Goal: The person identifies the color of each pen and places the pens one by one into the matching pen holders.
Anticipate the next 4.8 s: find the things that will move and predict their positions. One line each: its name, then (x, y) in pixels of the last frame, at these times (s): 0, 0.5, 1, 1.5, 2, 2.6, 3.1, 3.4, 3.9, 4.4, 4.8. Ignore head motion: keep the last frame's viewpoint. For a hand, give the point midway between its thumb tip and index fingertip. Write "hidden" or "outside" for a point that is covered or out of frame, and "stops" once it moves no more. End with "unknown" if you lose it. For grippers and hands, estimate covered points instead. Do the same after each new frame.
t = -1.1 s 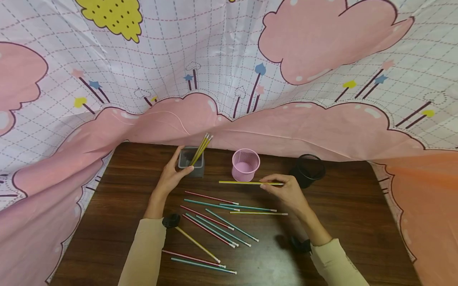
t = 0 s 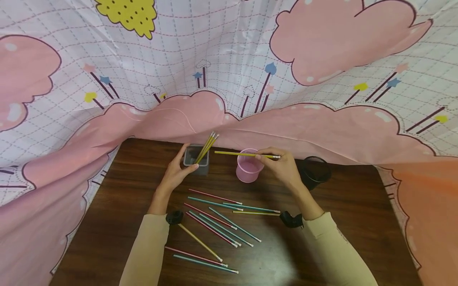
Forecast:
yellow pencil: (248, 155) (236, 152) (231, 150) (222, 145) (213, 150) (209, 150) hidden hidden hidden hidden hidden
right hand: (259, 155) (247, 152) (241, 149) (232, 140) (223, 143) (231, 139) (239, 145) (245, 148) (252, 158) (265, 165) (275, 177)

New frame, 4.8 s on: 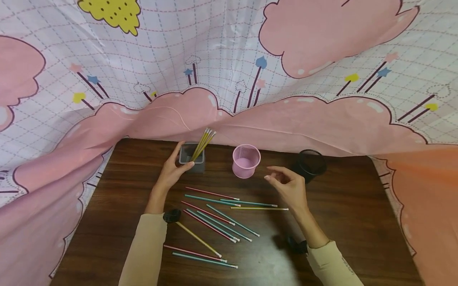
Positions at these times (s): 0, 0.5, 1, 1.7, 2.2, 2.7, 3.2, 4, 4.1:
yellow pencil: (260, 208) (260, 208) (260, 208) (260, 208) (260, 212) (263, 212) (268, 196) (264, 178) (264, 176)
right hand: (270, 172) (276, 180) (280, 188) (279, 204) (281, 209) (284, 209) (291, 194) (286, 175) (286, 172)

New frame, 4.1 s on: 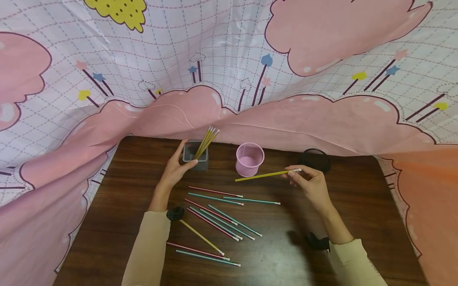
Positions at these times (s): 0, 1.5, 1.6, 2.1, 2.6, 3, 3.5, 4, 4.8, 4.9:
yellow pencil: (268, 175) (229, 142) (226, 141) (218, 144) (211, 147) stops
left hand: (195, 150) (195, 150) (195, 150) (195, 150) (194, 150) (191, 151) (186, 155) (181, 162) (176, 181) (176, 184)
right hand: (290, 171) (251, 134) (247, 133) (233, 136) (225, 138) (230, 143) (222, 147) (214, 152) (206, 151) (206, 151)

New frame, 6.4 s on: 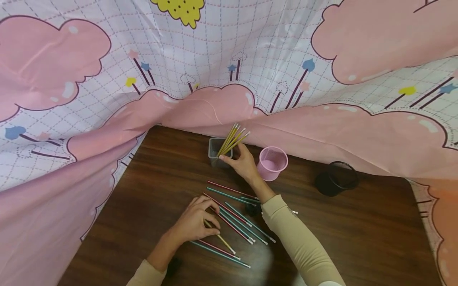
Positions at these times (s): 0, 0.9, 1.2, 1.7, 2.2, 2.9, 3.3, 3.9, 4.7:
yellow pencil: (215, 232) (219, 229) (217, 202) (215, 184) (213, 155) (217, 138) (224, 135) (226, 142) hidden
left hand: (223, 230) (226, 229) (223, 202) (223, 183) (218, 155) (223, 137) (227, 132) (223, 133) (220, 142)
right hand: (228, 148) (228, 148) (228, 148) (229, 147) (229, 147) (229, 148) (230, 147) (229, 148) (240, 152)

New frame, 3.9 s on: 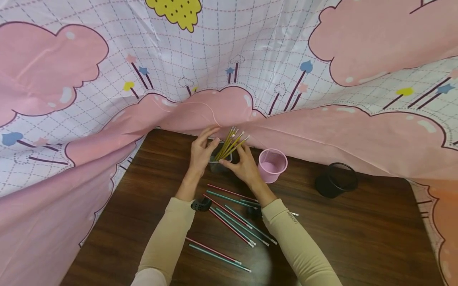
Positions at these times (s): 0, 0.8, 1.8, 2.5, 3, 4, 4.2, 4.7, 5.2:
red pencil: (234, 194) (234, 194) (234, 194) (234, 194) (234, 194) (236, 193) (236, 193) (240, 189) (244, 177)
left hand: (222, 135) (219, 144) (227, 162) (242, 182) (244, 186) (245, 195) (244, 195) (247, 190) (251, 178)
right hand: (228, 150) (239, 154) (271, 154) (279, 158) stops

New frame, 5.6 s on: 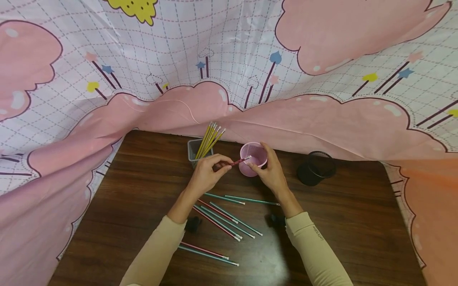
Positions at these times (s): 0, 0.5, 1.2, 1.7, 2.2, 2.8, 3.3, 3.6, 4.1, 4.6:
red pencil: (228, 165) (234, 155) (237, 137) (242, 132) (247, 144) stops
left hand: (235, 165) (239, 153) (240, 131) (242, 127) (249, 139) (243, 139) (240, 147) (240, 155) (236, 170) (231, 193)

